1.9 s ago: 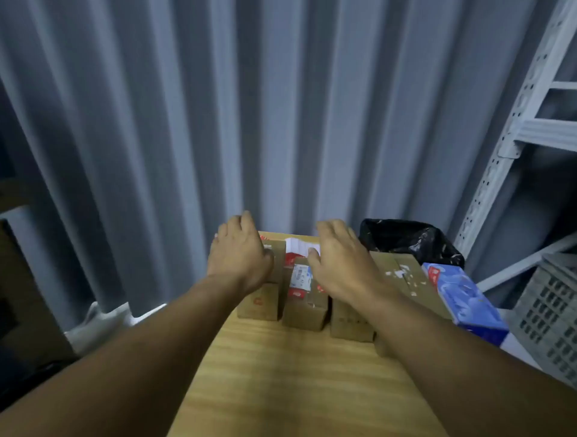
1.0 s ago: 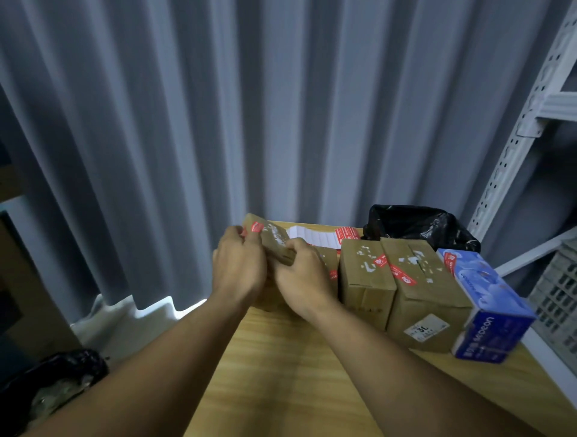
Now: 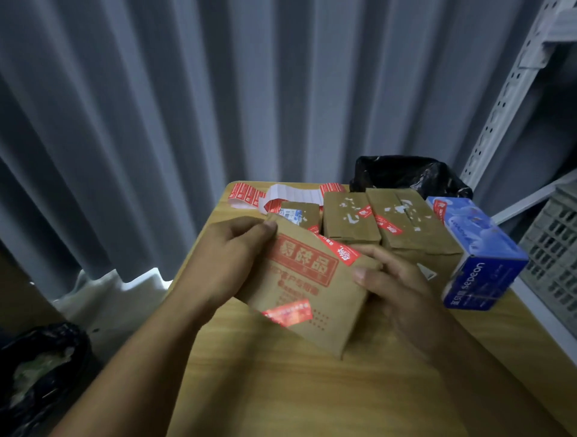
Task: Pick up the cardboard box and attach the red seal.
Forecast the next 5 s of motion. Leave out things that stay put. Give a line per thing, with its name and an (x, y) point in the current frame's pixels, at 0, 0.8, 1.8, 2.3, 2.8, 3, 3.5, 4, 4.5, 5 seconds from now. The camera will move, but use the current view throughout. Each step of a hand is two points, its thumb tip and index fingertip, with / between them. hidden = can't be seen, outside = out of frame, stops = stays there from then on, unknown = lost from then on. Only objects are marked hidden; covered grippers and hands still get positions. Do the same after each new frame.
cardboard box with red printed characters: (305, 284) (324, 303) (325, 304) (325, 300) stops
red seal sticker: (339, 250) (339, 270) (335, 273) (330, 277) (335, 270) (334, 264) (340, 257) (330, 254) stops
red seal sticker: (288, 314) (333, 343) (330, 346) (327, 345) (331, 339) stops
left hand: (271, 221)/(283, 239) (290, 291)/(278, 242) (290, 294)/(285, 245) (293, 307)/(286, 241) (296, 320)/(290, 242) (298, 322)/(292, 243) (308, 264)/(312, 249) (301, 262)/(305, 246) (303, 247)/(304, 236) (301, 249)/(304, 255)
right hand: (358, 276)/(338, 253) (370, 291)/(360, 261) (372, 272)/(363, 268) (374, 269)/(365, 267) (374, 267)/(367, 266) (372, 265)/(367, 265) (376, 257)/(370, 257) (359, 262)/(355, 251) (354, 246)/(358, 232) (350, 247)/(349, 245)

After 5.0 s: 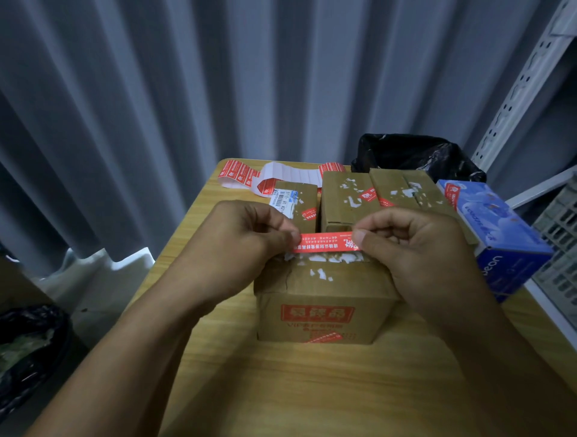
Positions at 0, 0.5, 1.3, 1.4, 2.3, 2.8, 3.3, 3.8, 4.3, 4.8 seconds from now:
red seal sticker: (327, 242) (329, 254) (326, 256) (326, 256) (325, 257) (326, 256) (324, 258) (333, 258) stops
left hand: (294, 235)/(298, 242) (300, 244)/(305, 249) (302, 251)/(306, 253) (301, 250)/(306, 250) (298, 245)/(302, 242) (284, 235)/(284, 220) (286, 246)/(292, 228) (313, 244)/(292, 225) stops
right hand: (351, 234)/(351, 233) (348, 249)/(349, 250) (348, 254)/(350, 254) (346, 255)/(349, 255) (348, 260)/(353, 257) (340, 261)/(335, 230) (291, 297)/(305, 252) (313, 295)/(324, 249) (335, 283)/(341, 247) (344, 284)/(358, 248)

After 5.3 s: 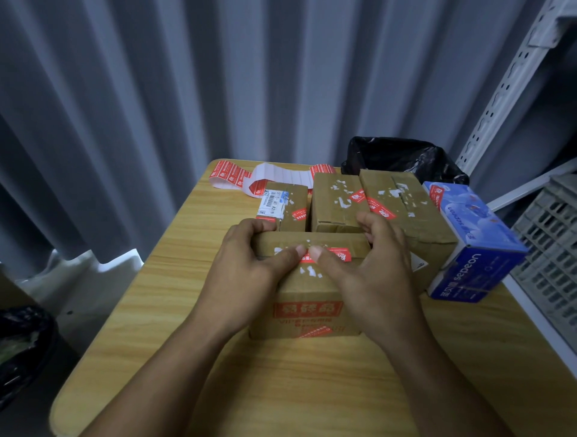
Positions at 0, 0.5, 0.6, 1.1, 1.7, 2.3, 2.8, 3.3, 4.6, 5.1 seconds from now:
cardboard box with red printed characters: (308, 286) (308, 287) (307, 288) (308, 292) (309, 293) (312, 296) (303, 305) stops
red seal sticker: (316, 332) (316, 332) (316, 332) (316, 332) (311, 345) (323, 325) (310, 319) (308, 319) (315, 314) (313, 315)
left hand: (307, 245)/(283, 227) (298, 248)/(282, 229) (294, 248)/(283, 230) (298, 246)/(286, 235) (290, 324)/(278, 222) (281, 236)/(292, 262) (270, 240)/(270, 257) (283, 355)/(291, 250) stops
right hand: (314, 248)/(353, 210) (340, 249)/(356, 216) (346, 250)/(357, 218) (335, 247)/(352, 219) (356, 288)/(359, 250) (372, 263)/(346, 260) (342, 279)/(336, 266) (334, 301)/(341, 307) (336, 286)/(344, 307) (322, 298)/(339, 289)

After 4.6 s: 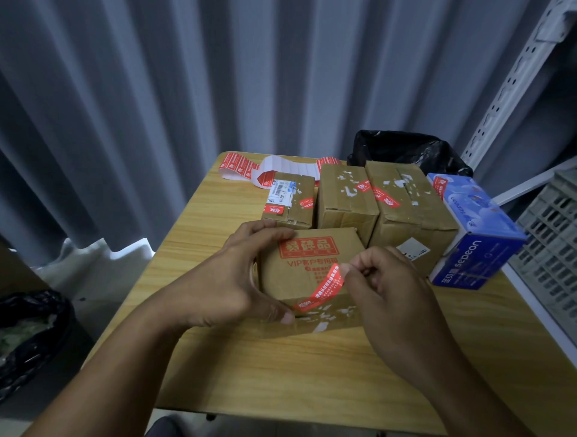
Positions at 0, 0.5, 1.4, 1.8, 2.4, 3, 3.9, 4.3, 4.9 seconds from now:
cardboard box with red printed characters: (313, 280) (312, 280) (315, 280) (317, 283) (321, 284) (321, 285) (329, 274) stops
red seal sticker: (323, 289) (321, 289) (325, 288) (320, 288) (325, 278) (352, 257) (356, 229) (357, 223) (372, 212)
left hand: (293, 327)/(298, 231) (293, 326)/(297, 231) (292, 324)/(295, 229) (291, 317)/(293, 230) (295, 305)/(300, 231) (289, 297)/(290, 235) (296, 227)/(309, 237) (297, 220)/(307, 230) (343, 212)/(343, 203)
right hand: (343, 266)/(350, 285) (329, 275)/(345, 267) (337, 285)/(338, 267) (343, 281)/(343, 274) (350, 269)/(351, 262) (385, 254)/(373, 240) (374, 225)/(381, 195) (373, 220)/(384, 194) (369, 215)/(390, 185)

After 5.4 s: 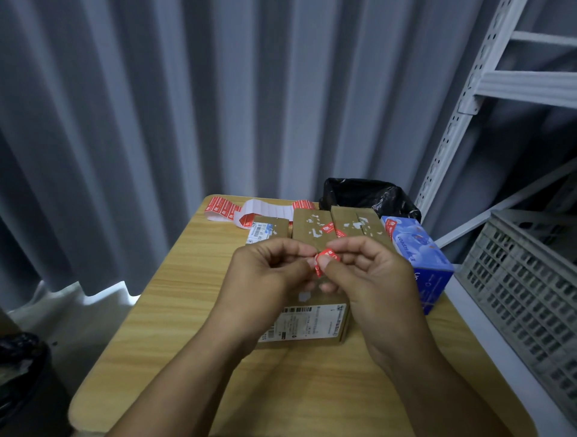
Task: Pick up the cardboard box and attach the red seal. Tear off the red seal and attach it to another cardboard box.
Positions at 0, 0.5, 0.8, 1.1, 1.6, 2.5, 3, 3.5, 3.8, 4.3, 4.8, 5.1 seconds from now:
red seal sticker: (326, 259) (329, 253) (334, 219) (339, 198) (356, 169) (368, 183) hidden hidden hidden hidden hidden hidden
strip of red stickers on white backing: (259, 211) (259, 211) (259, 211) (259, 211) (259, 211) (259, 211) (259, 211) (259, 211) (259, 211) (259, 211) (265, 206) (270, 194)
left hand: (314, 265)/(317, 259) (323, 249)/(327, 250) (328, 215)/(328, 210) (334, 193)/(335, 190) (344, 171)/(344, 172) (323, 173)/(326, 175) (315, 172)/(317, 174) (284, 175)/(284, 178) (284, 191)/(287, 193) (280, 198)/(286, 195) (278, 197)/(284, 194) (272, 192)/(276, 190)
right hand: (317, 260)/(324, 250) (327, 248)/(346, 233) (336, 216)/(337, 207) (338, 201)/(337, 195) (357, 170)/(358, 170) (376, 177)/(370, 179) (366, 175)/(362, 178) (314, 184)/(313, 184) (307, 191)/(300, 190) (297, 207)/(295, 202) (298, 202)/(296, 197) (294, 185)/(292, 187)

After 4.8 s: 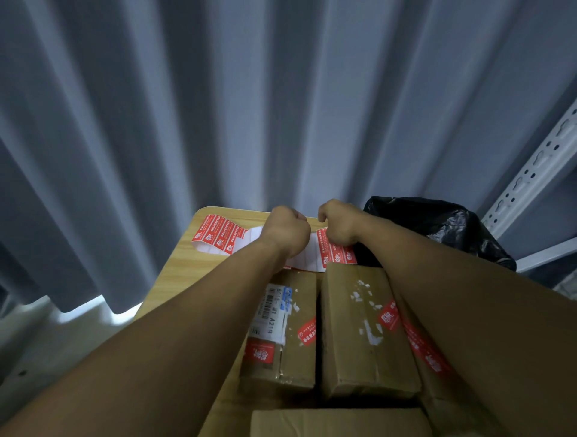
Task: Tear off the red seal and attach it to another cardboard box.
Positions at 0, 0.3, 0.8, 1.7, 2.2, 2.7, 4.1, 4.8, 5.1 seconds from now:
strip of red stickers on white backing: (279, 249) (290, 239) (266, 221) (251, 262) (258, 266) (264, 265) (262, 258) (168, 337) (168, 337)
red seal sticker: hidden (314, 232) (266, 182) (244, 221) (254, 222) (274, 224) (330, 198) (357, 254) (373, 261)
left hand: (299, 230)/(308, 229) (290, 227)/(298, 226) (251, 219)/(243, 204) (243, 241)/(245, 234) (252, 248)/(256, 237) (244, 253)/(250, 246) (241, 244)/(228, 219) (345, 239)/(347, 258) (363, 263)/(363, 264)
right hand: (325, 232)/(322, 222) (321, 211)/(318, 213) (290, 178)/(291, 172) (241, 222)/(239, 222) (254, 221)/(255, 227) (272, 210)/(275, 219) (347, 180)/(349, 192) (347, 244)/(351, 268) (373, 269)/(364, 285)

